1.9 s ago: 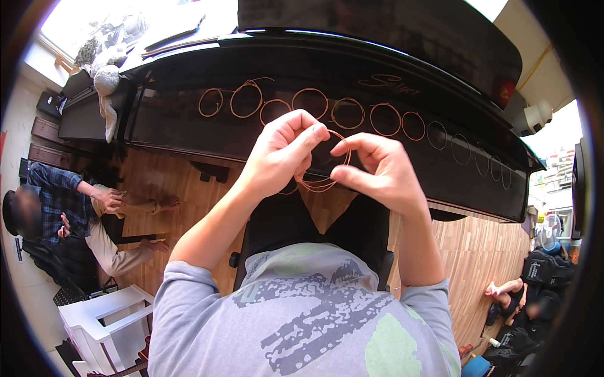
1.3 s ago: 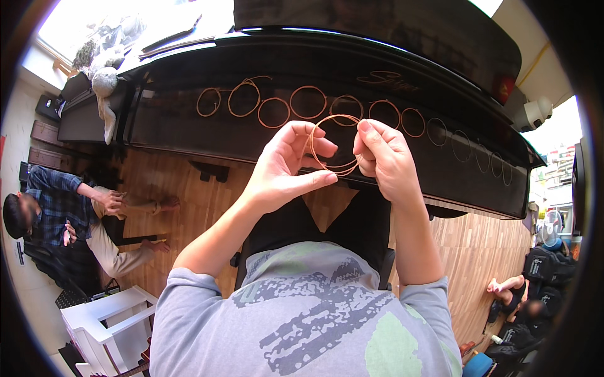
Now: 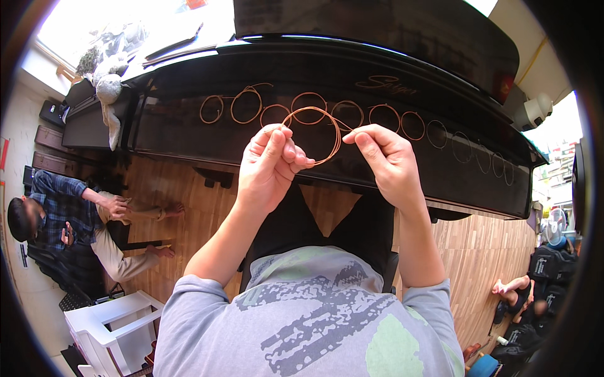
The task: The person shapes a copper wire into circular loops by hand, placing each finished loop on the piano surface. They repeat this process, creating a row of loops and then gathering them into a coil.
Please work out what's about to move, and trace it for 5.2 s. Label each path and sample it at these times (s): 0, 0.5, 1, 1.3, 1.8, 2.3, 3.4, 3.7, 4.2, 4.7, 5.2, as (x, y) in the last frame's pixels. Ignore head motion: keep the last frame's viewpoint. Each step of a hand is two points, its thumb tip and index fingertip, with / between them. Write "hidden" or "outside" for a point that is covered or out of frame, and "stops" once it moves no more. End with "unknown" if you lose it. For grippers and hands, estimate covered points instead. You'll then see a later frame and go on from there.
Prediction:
hand-coiled copper wire loop: (311, 137) (326, 145) (332, 142) (324, 139) (336, 136) (335, 138) (327, 144) (340, 138) (321, 149) (326, 152) (325, 167)
left hand: (271, 132)/(287, 129) (293, 139)/(305, 139) (296, 138)/(308, 137) (291, 136)/(304, 135) (278, 136)/(294, 141) (298, 163)/(302, 154) (323, 171)/(298, 157) (316, 159)/(321, 151) (321, 145)/(313, 105) (324, 166)/(317, 160) (320, 148)/(325, 142)
right hand: (356, 136)/(346, 139) (349, 149)/(334, 139) (366, 136)/(366, 164) (343, 141)/(334, 141) (355, 130)/(357, 145) (354, 134)/(362, 146) (355, 133)/(355, 154) (364, 128)/(361, 147) (344, 138)/(340, 157) (348, 152)/(338, 133) (344, 165)/(341, 164)

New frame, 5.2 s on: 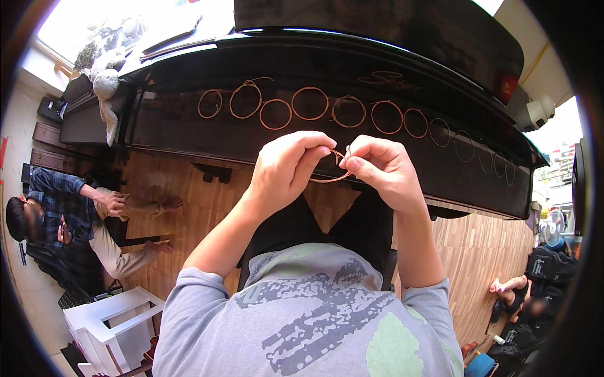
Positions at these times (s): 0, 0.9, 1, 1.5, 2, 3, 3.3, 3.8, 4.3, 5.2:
left hand: (322, 144)/(327, 139) (320, 141)/(319, 125) (318, 138)/(320, 127) (310, 128)/(315, 145) (313, 128)/(323, 144) (305, 134)/(326, 146) (310, 140)/(323, 154) (316, 144)/(331, 158) (306, 145)/(322, 148) (308, 150)/(316, 159)
right hand: (347, 162)/(343, 162) (353, 145)/(350, 148) (351, 145)/(348, 148) (348, 146)/(343, 136) (345, 156)/(336, 136) (340, 167)/(338, 154) (348, 161)/(350, 139) (346, 166)/(342, 144) (345, 172)/(337, 152) (345, 147)/(345, 146)

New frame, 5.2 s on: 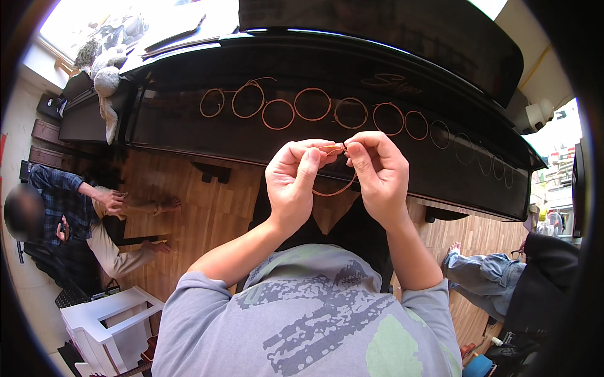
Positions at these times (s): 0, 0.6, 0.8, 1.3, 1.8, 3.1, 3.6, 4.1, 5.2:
hand-coiled copper wire loop: (332, 171) (321, 168) (316, 173) (327, 176) (330, 178) (336, 184) (334, 188) (329, 181) (335, 177)
left hand: (312, 150)/(320, 159) (310, 151)/(310, 163) (310, 151)/(304, 162) (322, 150)/(329, 140) (324, 155)/(322, 151) (331, 165)/(332, 158) (325, 170)/(324, 164) (323, 167)/(324, 161) (327, 159)/(324, 157)
right hand: (349, 147)/(348, 147) (336, 159)/(334, 150) (332, 166)/(327, 155) (343, 164)/(345, 143) (345, 165)/(346, 142) (341, 167)/(341, 161) (346, 172)/(344, 159) (343, 166)/(345, 163) (348, 159)/(351, 141)

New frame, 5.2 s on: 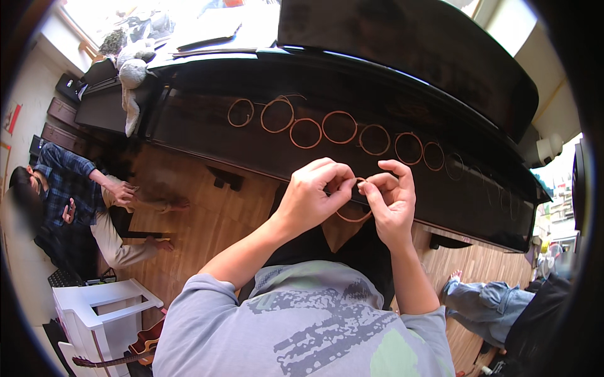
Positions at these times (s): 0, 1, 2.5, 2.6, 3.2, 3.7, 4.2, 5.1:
hand-coiled copper wire loop: (355, 199) (336, 189) (207, 111) (213, 107) stops
black smartphone: (210, 40) (210, 40) (210, 40) (210, 40) (210, 40) (217, 38) (202, 44) (282, 44)
left hand: (350, 182)/(348, 180) (324, 168)/(332, 153) (212, 107)/(208, 96) (221, 138)/(224, 144) (195, 46)/(192, 33) (213, 46)/(198, 35) (193, 55)/(181, 38) (240, 54)/outside
right hand: (370, 184)/(375, 167) (348, 175)/(348, 167) (360, 191)/(366, 185) (394, 196)/(406, 216) (395, 200)/(396, 196) (389, 204)/(393, 202) (533, 192)/(399, 126) (350, 28)/(320, 46)

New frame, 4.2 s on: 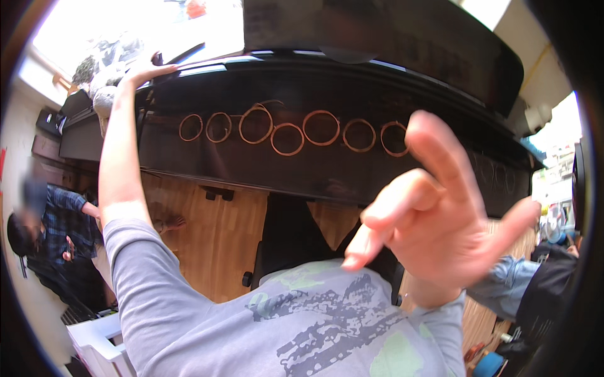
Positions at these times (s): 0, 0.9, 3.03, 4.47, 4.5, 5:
black smartphone: (181, 56) (260, 52) (201, 51) stops
left hand: (173, 68)/(159, 52) (213, 70)/outside (381, 360)/(454, 284) outside outside (213, 139)/(196, 111)
right hand: (537, 190)/(393, 135) (328, 27)/(298, 50) unknown

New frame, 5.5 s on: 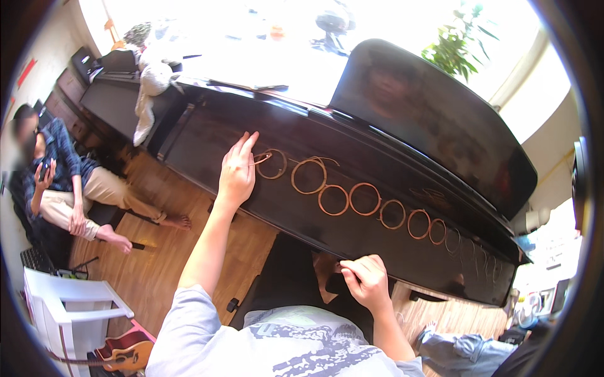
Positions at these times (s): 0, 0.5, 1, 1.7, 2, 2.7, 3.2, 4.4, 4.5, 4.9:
hand-coiled copper wire loop: (258, 159) (273, 171) (278, 177) (285, 185) (288, 185) (281, 195) (319, 183) (378, 208) stops
small dull copper wire loop: (272, 164) (272, 164) (278, 173) (288, 186) (291, 186) (283, 196) (320, 184) (378, 209) stops
medium bright copper wire loop: (333, 200) (333, 200) (333, 200) (337, 188) (352, 183) (376, 209) stops
large bright copper wire loop: (364, 199) (364, 199) (364, 199) (364, 199) (365, 201) (368, 206) (362, 202) (376, 208) stops
dull bronze wire loop: (393, 214) (393, 214) (393, 214) (393, 214) (393, 214) (393, 214) (393, 214) (388, 224) (389, 224) (379, 212)
left hand: (251, 156)/(255, 134) (278, 183)/(282, 144) (283, 173)/(288, 151) (309, 201)/(307, 167) (314, 197)/(300, 180) (287, 202)/(286, 173) (326, 197)/(322, 156) (357, 225)/(363, 180) (362, 225)/(369, 179) (361, 226)/(363, 180)
right hand: (344, 270)/(346, 266) (350, 274)/(353, 271) (356, 256)/(367, 235) (329, 201)/(330, 194) (348, 199)/(349, 194) (344, 208)/(350, 197) (363, 221)/(362, 215) (384, 243)/(389, 235) (384, 243)/(387, 238) (385, 222)/(390, 219)

